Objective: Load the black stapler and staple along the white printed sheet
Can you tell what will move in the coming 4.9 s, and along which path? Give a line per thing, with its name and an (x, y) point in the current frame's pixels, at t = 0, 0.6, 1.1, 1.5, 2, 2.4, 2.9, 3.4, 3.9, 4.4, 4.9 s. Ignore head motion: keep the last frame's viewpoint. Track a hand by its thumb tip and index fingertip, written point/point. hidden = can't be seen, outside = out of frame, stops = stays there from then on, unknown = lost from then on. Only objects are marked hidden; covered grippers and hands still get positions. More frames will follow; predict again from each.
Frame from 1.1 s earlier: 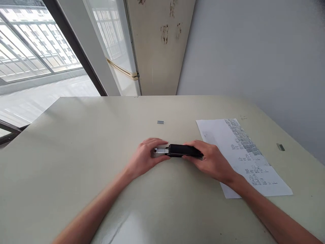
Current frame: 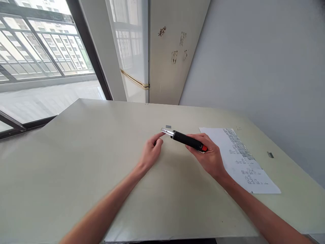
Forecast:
black stapler with red button: (188, 141) (173, 132) (153, 125) (155, 123) (155, 123) (155, 123) (155, 123) (155, 123) (154, 126) (189, 138) (203, 156)
white printed sheet: (238, 159) (238, 159) (238, 159) (238, 159) (238, 159) (235, 156) (214, 164) (173, 181) (150, 186) (146, 186) (145, 180)
silver staple strip: hidden hidden (150, 143) (162, 146) (262, 153) (263, 154) (265, 156) stops
left hand: (161, 141)/(165, 134) (161, 140)/(161, 130) (147, 131)/(155, 130) (158, 133)/(171, 133) (175, 138)/(180, 141) (180, 141)/(182, 144) (186, 159)/(187, 158) (179, 182)/(187, 160) (154, 186)/(163, 164) (169, 172)/(170, 150) (168, 161)/(168, 144)
right hand: (188, 145)/(185, 136) (172, 135)/(172, 127) (157, 128)/(156, 121) (165, 147)/(164, 146) (265, 153)/(265, 154) (265, 164)/(262, 154) (237, 180)/(231, 164) (203, 195)/(196, 180) (158, 132)/(158, 123) (194, 139)/(194, 134) (210, 158)/(206, 152)

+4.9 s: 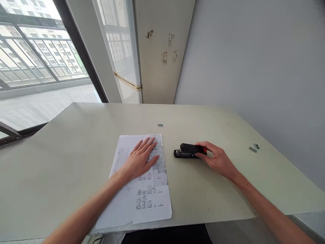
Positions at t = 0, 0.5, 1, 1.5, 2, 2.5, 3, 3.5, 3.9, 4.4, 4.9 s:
short silver staple strip: (160, 125) (160, 125) (160, 125) (160, 125) (160, 125) (160, 130) (158, 138) hidden hidden hidden hidden
left hand: (158, 158)/(159, 142) (159, 158)/(158, 144) (159, 155)/(158, 142) (158, 151)/(159, 139) (159, 141)/(158, 133) (165, 121)/(162, 123) (164, 126)/(160, 135) (178, 158)/(178, 147) (180, 154)/(176, 152) stops
right hand: (197, 152)/(194, 147) (199, 152)/(193, 147) (207, 146)/(198, 140) (206, 145)/(198, 138) (193, 155)/(191, 149) (192, 153)/(189, 148) (192, 153)/(190, 148) (194, 149)/(190, 148) (201, 139)/(192, 143) (200, 139)/(193, 144) (201, 139)/(194, 145)

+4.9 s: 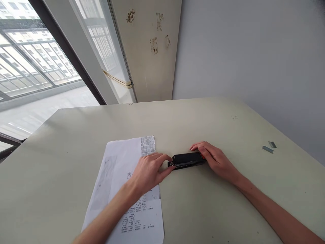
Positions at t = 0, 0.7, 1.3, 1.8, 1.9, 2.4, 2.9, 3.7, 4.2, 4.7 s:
short silver staple strip: hidden hidden hidden (129, 171) (132, 173) (134, 166) (138, 168) (132, 163) (135, 160) (137, 157)
left hand: (173, 166)/(170, 163) (171, 166)/(169, 163) (157, 169)/(155, 168) (136, 155)/(136, 157) (135, 163)/(136, 157) (133, 170)/(135, 155) (137, 172)/(142, 157) (138, 154)/(136, 165) (139, 149)/(136, 160) (149, 152)/(148, 159)
right hand: (200, 147)/(192, 153) (191, 162)/(189, 157) stops

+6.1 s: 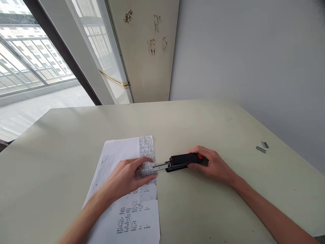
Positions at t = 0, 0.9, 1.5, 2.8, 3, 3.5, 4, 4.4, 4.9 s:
short silver staple strip: hidden (145, 156) (148, 157) (158, 169) (159, 168) (162, 173) (170, 172) hidden hidden
left hand: (156, 174)/(152, 166) (144, 157)/(150, 161) (147, 158)/(146, 176) (158, 170)/(157, 168) (160, 171)/(158, 169) (156, 179)/(160, 173) (171, 176)/(166, 173) (178, 169)/(166, 169) (172, 172)/(165, 166)

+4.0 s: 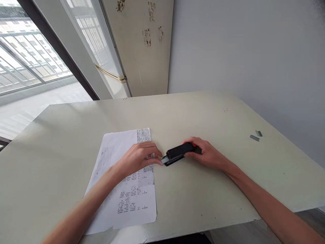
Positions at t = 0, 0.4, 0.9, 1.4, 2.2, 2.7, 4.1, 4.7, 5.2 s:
white printed sheet: (123, 176) (123, 176) (123, 176) (123, 176) (123, 176) (123, 176) (123, 176) (123, 176) (122, 189)
left hand: (166, 163)/(162, 161) (172, 156)/(162, 158) (166, 159)/(161, 155) (124, 147)/(123, 149) (121, 147)/(119, 150) (122, 146)/(120, 150) (126, 174)/(129, 162) (133, 231)/(135, 194) outside/(136, 214)

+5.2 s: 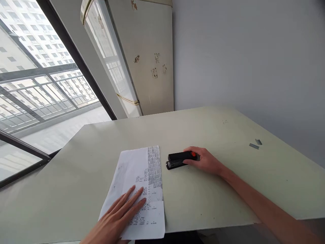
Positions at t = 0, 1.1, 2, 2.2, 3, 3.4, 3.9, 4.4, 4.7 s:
black stapler with red button: (183, 159) (183, 159) (179, 162) (176, 163) (172, 164) (172, 164) (172, 164) (174, 165) hidden
white printed sheet: (135, 189) (144, 178) (151, 174) stops
left hand: (132, 230)/(145, 200) (140, 205)/(156, 183) (161, 193)/(169, 173) (167, 193)/(174, 172) (169, 194)/(175, 174) (169, 193)/(175, 173) stops
right hand: (184, 160)/(183, 156) (184, 160)/(185, 157) (177, 147)/(173, 149) (163, 145)/(164, 153) (159, 148)/(161, 152) (159, 150)/(161, 152) (159, 151)/(161, 151) (161, 153)/(161, 150) (161, 153)/(162, 150)

